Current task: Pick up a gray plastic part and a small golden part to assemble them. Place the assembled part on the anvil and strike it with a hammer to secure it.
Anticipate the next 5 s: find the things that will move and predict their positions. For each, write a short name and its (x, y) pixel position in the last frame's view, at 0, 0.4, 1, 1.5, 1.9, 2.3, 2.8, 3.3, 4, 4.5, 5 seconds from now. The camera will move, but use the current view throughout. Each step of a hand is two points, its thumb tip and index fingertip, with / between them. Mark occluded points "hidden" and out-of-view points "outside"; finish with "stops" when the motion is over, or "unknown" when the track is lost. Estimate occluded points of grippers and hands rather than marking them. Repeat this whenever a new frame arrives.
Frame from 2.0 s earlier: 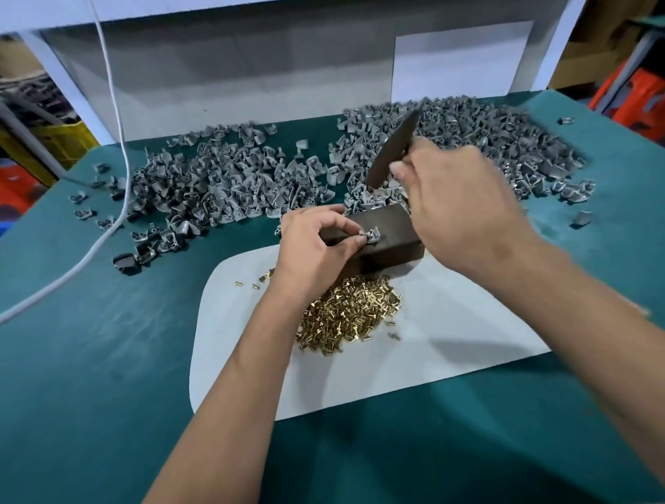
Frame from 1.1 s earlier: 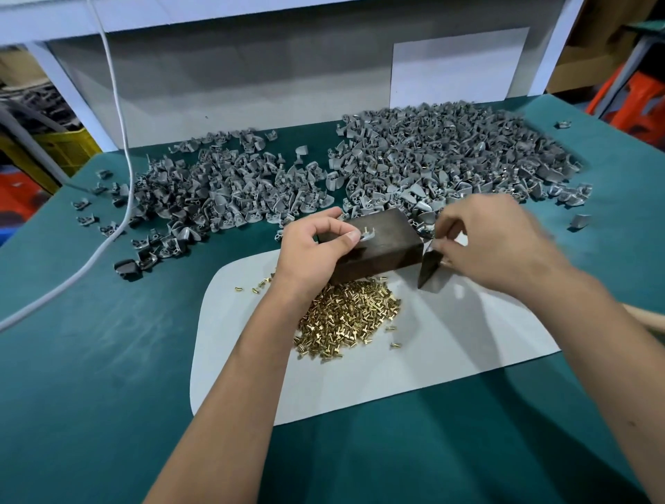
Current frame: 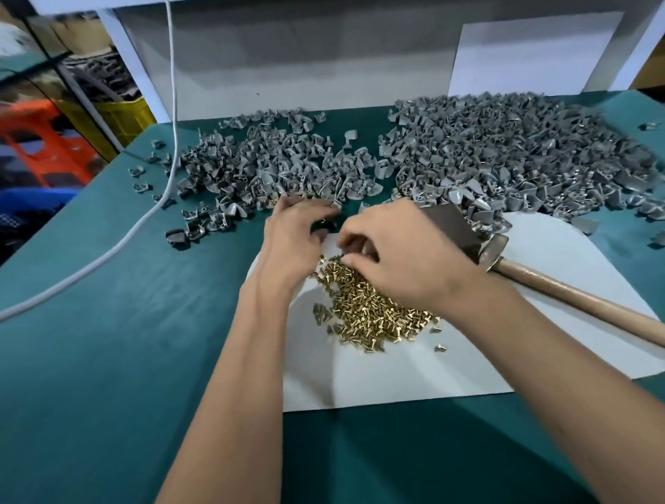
wooden-handled hammer: (551, 288) (551, 288) (551, 288) (551, 288) (551, 288) (551, 288) (551, 288) (551, 288) (551, 288) (551, 288) (499, 264)
gray plastic part: hidden hidden (286, 223) (392, 201) (423, 214) (426, 219) (428, 217) (421, 215) (423, 214) (418, 224) (422, 233)
small golden rivet: hidden hidden hidden hidden hidden hidden hidden (427, 216) (423, 220) (421, 223) (424, 231)
left hand: (318, 229)/(336, 206) (301, 231)/(306, 216) (281, 222)/(283, 218) (387, 214)/(388, 186) (413, 228)/(416, 214) (416, 231)/(419, 221) (423, 234)/(426, 215) (426, 234)/(417, 206) (421, 236)/(416, 206) (416, 235)/(424, 216) (413, 233)/(413, 216)
right hand: (339, 255)/(334, 248) (310, 260)/(304, 244) (330, 272)/(330, 274) (427, 222)/(419, 213) (430, 220)/(441, 197) (434, 221)/(444, 206) (438, 219)/(446, 214) (436, 213)/(434, 204) (440, 213)/(435, 214) (446, 219)/(448, 219) (502, 275)/(527, 280)

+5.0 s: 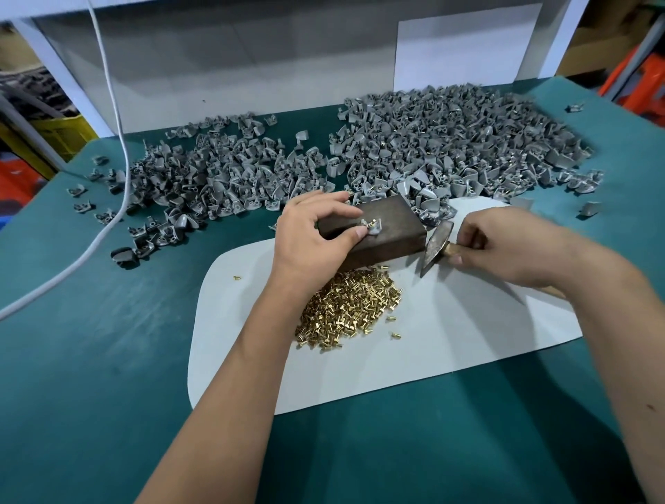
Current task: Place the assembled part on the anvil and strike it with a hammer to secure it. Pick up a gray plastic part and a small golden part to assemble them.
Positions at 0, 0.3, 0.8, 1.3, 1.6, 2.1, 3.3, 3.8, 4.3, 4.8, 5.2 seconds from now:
wooden-handled hammer: (442, 248) (447, 174) (378, 188) (405, 147) (405, 149) (396, 188) (440, 242) (523, 273) stops
gray plastic part: (371, 225) (374, 227) (374, 228) (374, 227) (373, 226) (374, 227) (369, 225) (362, 218) (371, 193) hidden hidden
small golden rivet: (372, 223) (373, 225) (373, 225) (373, 225) (372, 224) hidden (370, 221) (362, 214) hidden hidden hidden
left hand: (362, 227)/(360, 211) (364, 228)/(365, 221) (362, 231)/(364, 222) (364, 230)/(367, 222) (364, 229)/(366, 224) (365, 230)/(367, 219) (359, 225)/(364, 222) (349, 215)/(354, 216) (279, 227)/(286, 210) (190, 204)/(183, 201) (199, 202)/(193, 195)
right hand: (450, 259)/(473, 260) (446, 186)/(455, 196) (382, 197)/(392, 209) (409, 161)/(417, 174) (409, 157)/(418, 170) (397, 192)/(413, 207) (446, 252)/(463, 251) (361, 221)/(356, 208) (365, 200)/(364, 184) (258, 275)/(255, 265) (255, 269)/(242, 276)

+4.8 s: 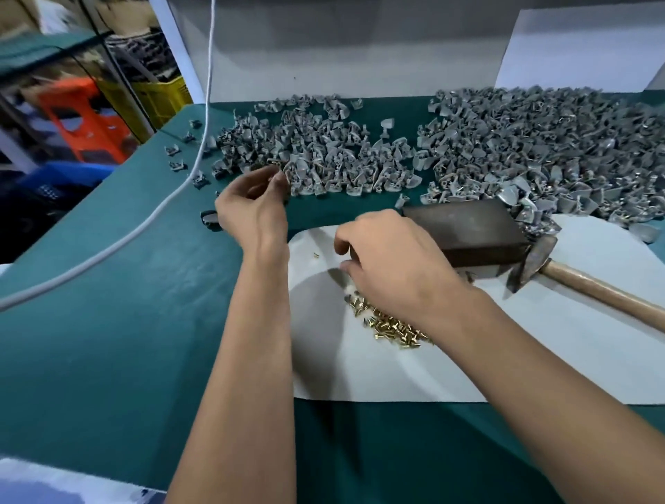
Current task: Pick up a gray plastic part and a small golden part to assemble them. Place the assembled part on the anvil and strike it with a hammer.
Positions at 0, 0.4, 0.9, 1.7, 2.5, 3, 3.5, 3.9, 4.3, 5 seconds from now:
wooden-handled hammer: (587, 287) (587, 287) (587, 287) (587, 287) (587, 287) (587, 287) (587, 287) (587, 287) (542, 264) (561, 182)
gray plastic part: (282, 174) (287, 170) (443, 191) (467, 206) (460, 211) (479, 200) (476, 214) (479, 215) (455, 204) (453, 226)
small golden rivet: hidden hidden (464, 199) hidden (466, 219) hidden hidden hidden hidden (452, 223)
left hand: (283, 177)/(277, 173) (292, 177)/(287, 169) (437, 201)/(439, 181) (457, 229)/(457, 198) (457, 231)/(458, 207) (468, 224)/(464, 197) (469, 229)/(473, 214) (474, 232)/(486, 216) (465, 219)/(462, 186) (443, 223)/(449, 216)
right hand: (342, 259)/(340, 249) (337, 253)/(325, 257) (475, 209)/(467, 196) (479, 213)/(491, 199) (477, 218)/(478, 208) (498, 205)/(494, 202) (495, 212)/(493, 212) (496, 216)/(491, 217) (538, 232)/(544, 240) (552, 193)/(558, 219)

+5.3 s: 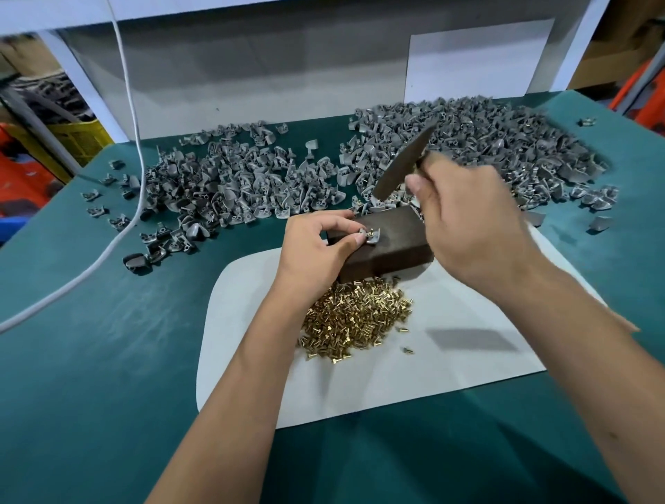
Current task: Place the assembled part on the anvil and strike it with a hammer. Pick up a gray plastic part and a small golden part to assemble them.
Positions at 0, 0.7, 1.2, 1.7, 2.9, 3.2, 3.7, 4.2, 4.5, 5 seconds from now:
wooden-handled hammer: (407, 163) (384, 200) (393, 173) (389, 200) (454, 242) (533, 293) stops
gray plastic part: (371, 236) (365, 237) (371, 235) (370, 238) (378, 240) (375, 234) (382, 189) hidden hidden hidden
left hand: (359, 236)/(362, 231) (361, 237)/(366, 228) (362, 237)/(364, 231) (360, 237)/(362, 230) (368, 238)/(373, 235) (362, 231)/(370, 226) (320, 218)/(329, 215) (297, 213)/(306, 212) (290, 213)/(300, 213) (287, 214)/(297, 212)
right hand: (407, 177)/(408, 193) (389, 204)/(406, 222) (398, 175)/(412, 190) (390, 206)/(403, 218) (408, 239)/(420, 225) (371, 233)/(375, 227) (381, 187)/(378, 189) (348, 203)/(344, 191) (354, 211)/(344, 211) (334, 213)/(318, 209)

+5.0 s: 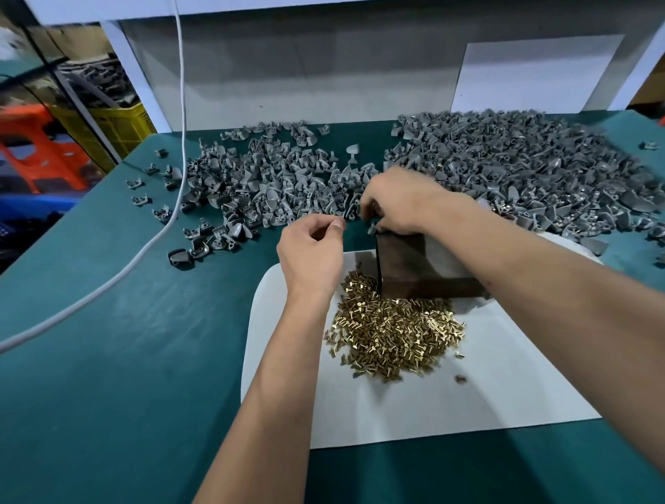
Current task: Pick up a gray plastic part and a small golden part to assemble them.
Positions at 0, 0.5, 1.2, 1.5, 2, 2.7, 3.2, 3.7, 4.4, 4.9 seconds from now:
wooden-handled hammer: (635, 340) (635, 340) (635, 340) (635, 340) (635, 340) (635, 340) (635, 340) (635, 340) (635, 340) (534, 293)
gray plastic part: (373, 227) (345, 217) (293, 214) (338, 207) (433, 234) (440, 249) (436, 243) (437, 238) (437, 242) (444, 248)
left hand: (337, 221)/(348, 220) (347, 219)/(342, 216) (298, 228)/(290, 218) (337, 211)/(334, 202) (419, 245)/(422, 231) (435, 257)/(437, 238) (436, 262)/(428, 234) (434, 256)/(430, 223) (435, 265)/(431, 234) (438, 258)/(438, 239)
right hand: (381, 223)/(363, 217) (346, 213)/(346, 214) (332, 268)/(328, 276) (354, 242)/(350, 244) (452, 237)/(450, 219) (448, 248)/(450, 237) (447, 243)/(448, 233) (453, 235)/(450, 233) (444, 244)/(440, 240) (488, 241)/(494, 239)

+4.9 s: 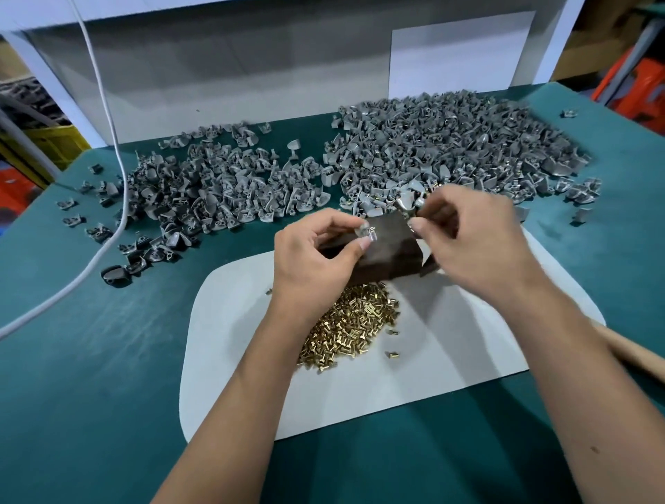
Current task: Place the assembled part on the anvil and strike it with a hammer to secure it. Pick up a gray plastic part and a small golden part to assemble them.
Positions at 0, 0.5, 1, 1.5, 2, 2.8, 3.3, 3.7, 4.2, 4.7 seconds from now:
wooden-handled hammer: (431, 264) (449, 227) (399, 150) (373, 204) (365, 202) (382, 159) (428, 214) (441, 250) (618, 320) (618, 320)
left hand: (366, 243)/(362, 224) (357, 244)/(352, 232) (356, 245)/(355, 238) (355, 244)/(354, 237) (355, 245)/(355, 238) (355, 242)/(354, 238) (354, 242)/(358, 241) (356, 243)/(361, 242) (331, 225)/(341, 226) (259, 210)/(271, 210)
right hand: (410, 220)/(414, 218) (460, 227)/(472, 242) (398, 162)/(403, 183) (375, 210)/(391, 224) (370, 198)/(381, 212) (380, 172)/(389, 189) (421, 223)/(439, 222) (447, 251)/(452, 251) (370, 217)/(385, 212) (331, 195)/(322, 187)

